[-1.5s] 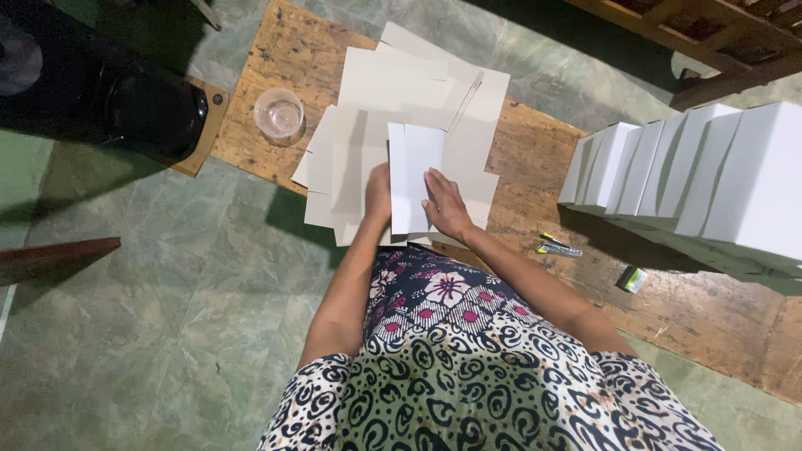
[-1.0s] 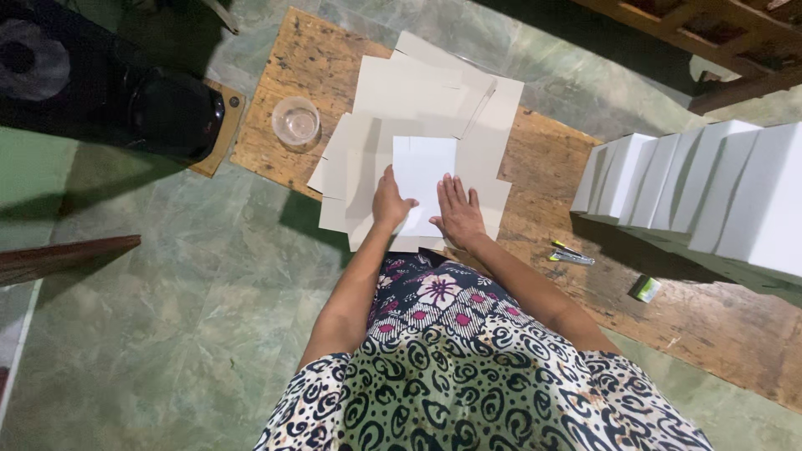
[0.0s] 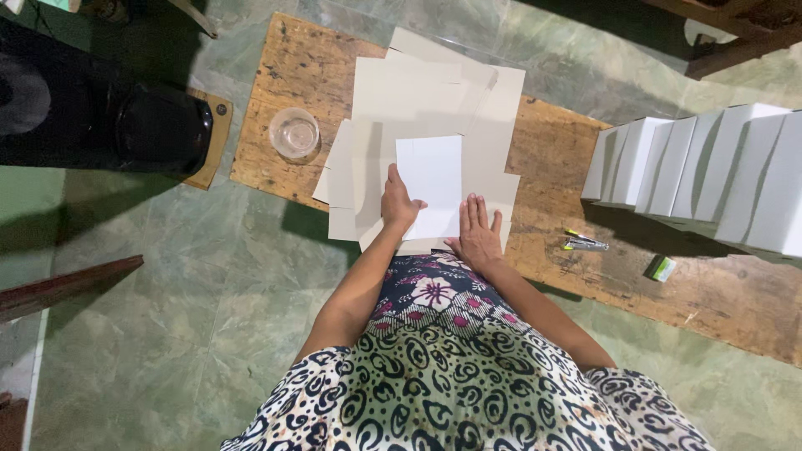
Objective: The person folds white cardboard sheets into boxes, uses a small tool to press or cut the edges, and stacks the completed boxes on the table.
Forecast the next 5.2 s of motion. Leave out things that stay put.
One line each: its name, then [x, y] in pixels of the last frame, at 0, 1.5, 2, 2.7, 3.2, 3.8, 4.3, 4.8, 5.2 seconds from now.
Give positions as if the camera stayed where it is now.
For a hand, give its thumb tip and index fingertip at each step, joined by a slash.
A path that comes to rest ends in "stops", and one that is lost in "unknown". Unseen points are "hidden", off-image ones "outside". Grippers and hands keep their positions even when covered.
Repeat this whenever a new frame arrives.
white cardboard box blank: [429, 185] [426, 166] [418, 173] [417, 175] [415, 174] [418, 170] [441, 170] [476, 155] [485, 150]
left hand: [424, 206]/[395, 168] [467, 202]/[451, 153] [373, 151]/[395, 154] [401, 181]/[391, 175] [399, 179]/[390, 172] [398, 175]/[389, 169] [437, 161]/[438, 153] [398, 169]/[373, 158] [406, 176]/[393, 170]
right hand: [444, 240]/[466, 200] [450, 217]/[459, 177] [434, 231]/[445, 187] [441, 177]/[452, 138] [449, 198]/[459, 163] [458, 236]/[469, 200] [466, 222]/[484, 191] [509, 181]/[505, 195] [518, 169]/[508, 178]

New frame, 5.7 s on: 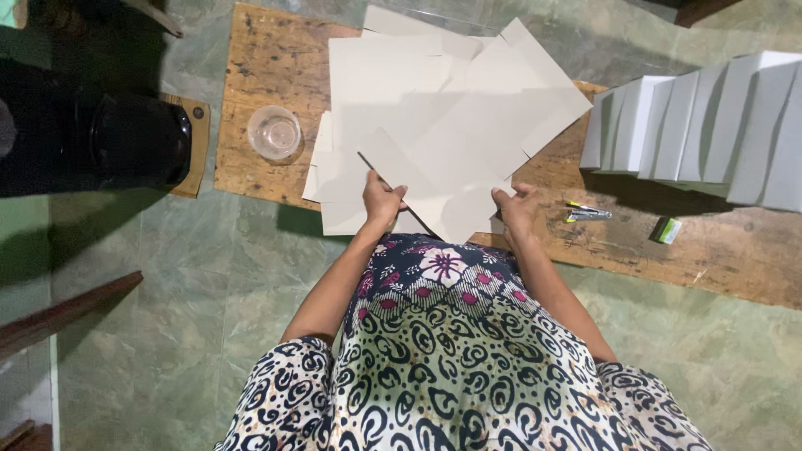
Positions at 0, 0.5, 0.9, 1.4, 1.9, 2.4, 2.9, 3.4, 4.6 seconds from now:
white cardboard box blank: [474, 135] [469, 137] [464, 122] [464, 116] [427, 159] [420, 165] [419, 174] [411, 170] [383, 161]
small lime-green stapler: [586, 213] [586, 213] [586, 213] [586, 213] [586, 213] [586, 213] hidden hidden [494, 203]
left hand: [405, 188]/[387, 176] [417, 228]/[416, 188] [420, 192]/[420, 187] [425, 157]/[410, 159] [442, 181]/[419, 121] [432, 190]/[436, 125] [410, 183]/[415, 126] [407, 182]/[415, 122] [427, 219]/[442, 161]
right hand: [492, 189]/[512, 184] [492, 197]/[496, 186] [490, 184]/[475, 184] [477, 166]/[477, 152] [460, 172]/[469, 162] [471, 179]/[475, 152] [557, 179]/[547, 167] [535, 225]/[539, 202] [481, 229]/[487, 173]

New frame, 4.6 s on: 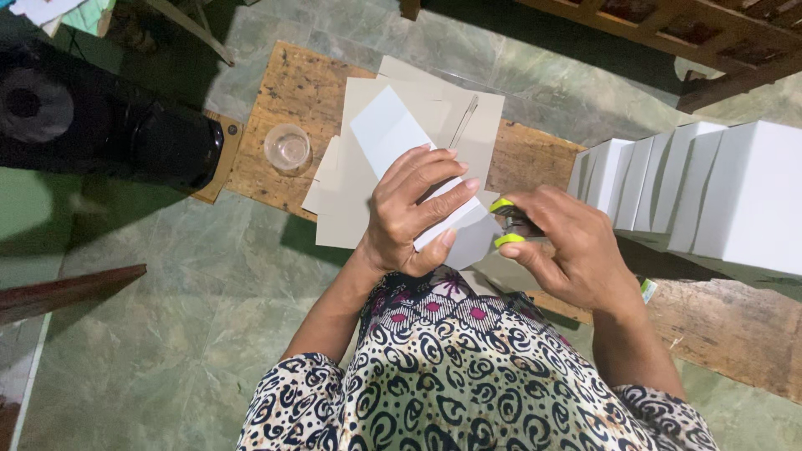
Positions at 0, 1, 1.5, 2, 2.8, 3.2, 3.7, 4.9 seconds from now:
white cardboard box blank: [420, 175] [425, 157] [399, 143] [439, 150] [473, 188] [476, 191] [461, 173] [443, 198]
small lime-green stapler: [514, 223] [515, 236] [545, 194] [598, 181] [584, 166] [599, 159] [569, 188] [563, 221]
left hand: [452, 232]/[472, 181] [470, 244]/[500, 194] [468, 226]/[485, 172] [399, 192]/[263, 79] [446, 173]/[438, 173] [438, 195]/[441, 197] [470, 183]/[463, 164] [477, 225]/[468, 198]
right hand: [498, 248]/[508, 199] [496, 261]/[501, 217] [507, 237]/[507, 189] [550, 199]/[549, 195] [550, 159]/[546, 173] [552, 152]/[557, 160] [521, 191]/[520, 190] [506, 230]/[511, 213]

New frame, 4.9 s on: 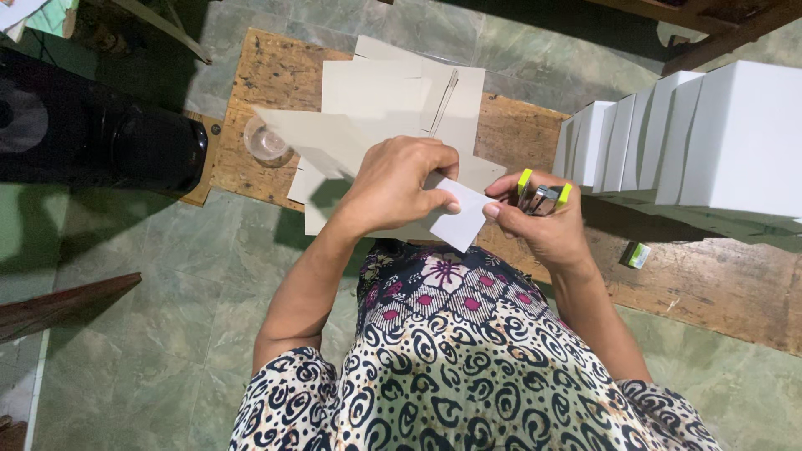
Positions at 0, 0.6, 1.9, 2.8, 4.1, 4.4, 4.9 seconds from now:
white cardboard box blank: [420, 182] [418, 194] [371, 165] [393, 158] [442, 150] [422, 141] [433, 128]
small lime-green stapler: [543, 195] [528, 209] [494, 237] [488, 249] [517, 133] [513, 139] [526, 157]
left hand: [456, 206]/[445, 179] [444, 215]/[435, 197] [454, 225]/[464, 217] [467, 230]/[465, 222] [341, 172]/[357, 135] [406, 144]/[399, 140] [418, 136]/[413, 147]
right hand: [487, 210]/[492, 192] [493, 224]/[493, 215] [480, 270]/[484, 214] [464, 268]/[474, 239] [481, 136]/[490, 134] [483, 141]/[498, 138] [500, 148]/[501, 142]

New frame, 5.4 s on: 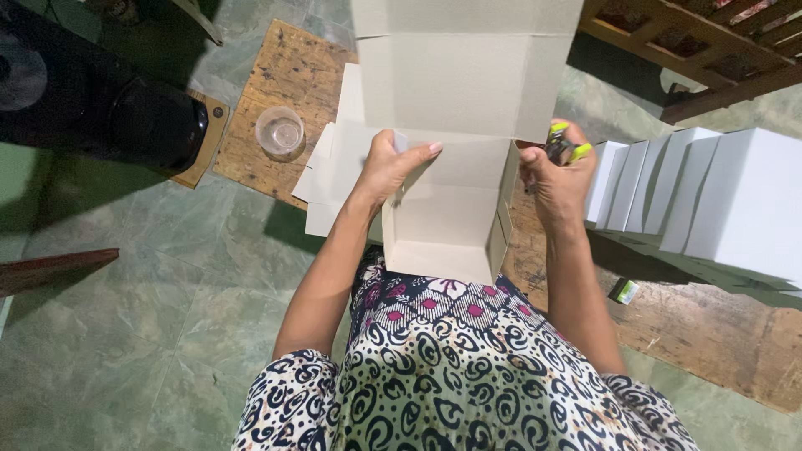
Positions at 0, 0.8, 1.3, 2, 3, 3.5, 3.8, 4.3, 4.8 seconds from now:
white cardboard box blank: [454, 150] [501, 134] [492, 111] [504, 170] [482, 169] [486, 172] [486, 172] [502, 186] [488, 209]
small lime-green stapler: [565, 144] [593, 149] [567, 181] [572, 230] [541, 210] [555, 202] [555, 209] [567, 238] [560, 230]
left hand: [434, 145]/[421, 140] [454, 226]/[436, 179] [435, 199]/[441, 199] [482, 233]/[487, 213] [484, 238]/[491, 219] [484, 241]/[491, 242] [492, 255]/[493, 255] [479, 244]/[481, 231] [479, 248]/[478, 241]
right hand: [520, 146]/[536, 132] [562, 119]/[559, 129] [542, 148]/[547, 143] [538, 209]/[539, 212] [524, 198]/[541, 213] [537, 189]/[556, 207] [532, 195]/[545, 215] [527, 228]/[525, 228] [531, 228]/[530, 220]

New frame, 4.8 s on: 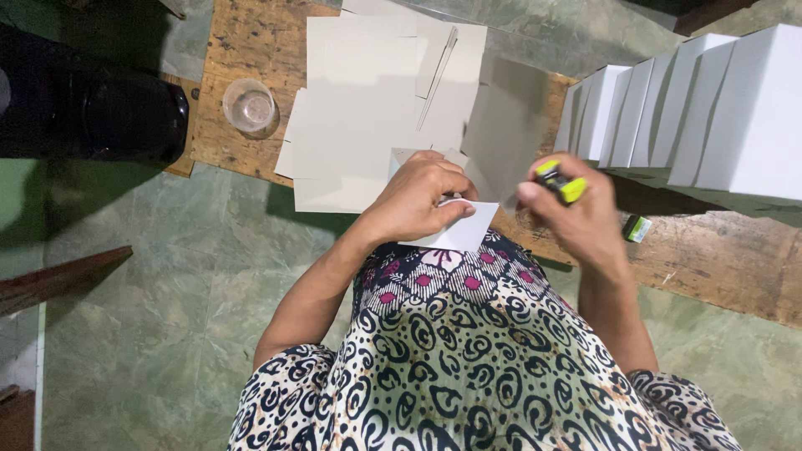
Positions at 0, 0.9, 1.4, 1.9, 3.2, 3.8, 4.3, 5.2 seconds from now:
white cardboard box blank: [476, 169] [520, 172] [520, 175] [520, 177] [474, 157] [460, 148] [453, 133] [532, 145]
small lime-green stapler: [559, 182] [532, 227] [524, 237] [522, 233] [527, 204] [490, 111] [488, 123] [524, 101]
left hand: [470, 213]/[469, 205] [496, 233]/[497, 229] [493, 227]/[493, 227] [498, 220]/[507, 211] [396, 161]/[433, 111] [433, 140]/[424, 67] [467, 189]/[382, 77] [410, 205]/[435, 134]
right hand: [526, 184]/[525, 175] [521, 265]/[516, 209] [512, 280]/[505, 223] [507, 266]/[504, 220] [520, 218]/[509, 184] [446, 118]/[450, 126] [447, 117]/[443, 117] [483, 91]/[482, 109]

